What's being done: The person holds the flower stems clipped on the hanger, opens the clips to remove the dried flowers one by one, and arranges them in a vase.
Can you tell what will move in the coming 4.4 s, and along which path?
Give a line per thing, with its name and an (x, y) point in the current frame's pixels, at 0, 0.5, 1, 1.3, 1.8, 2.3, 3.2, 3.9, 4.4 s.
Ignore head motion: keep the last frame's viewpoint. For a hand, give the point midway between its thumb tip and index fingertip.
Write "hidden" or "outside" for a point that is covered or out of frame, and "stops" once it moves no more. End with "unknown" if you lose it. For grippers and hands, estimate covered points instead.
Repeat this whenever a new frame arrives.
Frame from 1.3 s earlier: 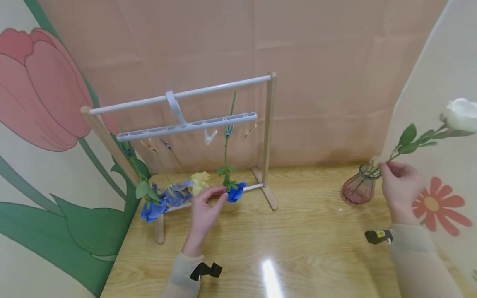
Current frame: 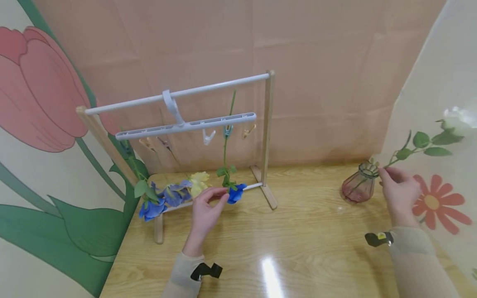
left hand: (237, 193) (236, 193) (230, 180) (229, 163) (235, 158) (235, 160) (231, 164) stops
right hand: (390, 168) (402, 170) (397, 161) (366, 162) (326, 173) (308, 179) (241, 150) (232, 138) (231, 138)

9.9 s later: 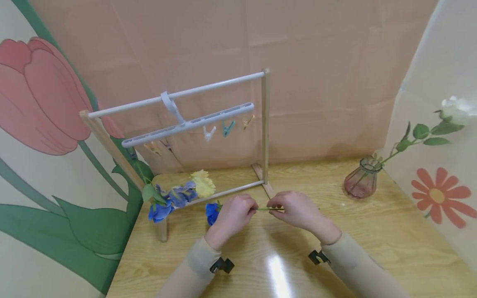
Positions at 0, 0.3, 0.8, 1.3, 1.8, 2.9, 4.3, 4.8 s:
blue rose: (246, 210) (246, 210) (248, 209) (253, 205) (263, 200) (296, 176) (395, 142) (431, 136)
left hand: (265, 211) (266, 210) (266, 209) (264, 204) (253, 200) (233, 189) (235, 191) (234, 194)
right hand: (278, 210) (279, 212) (280, 211) (287, 208) (297, 204) (333, 189) (383, 166) (411, 154)

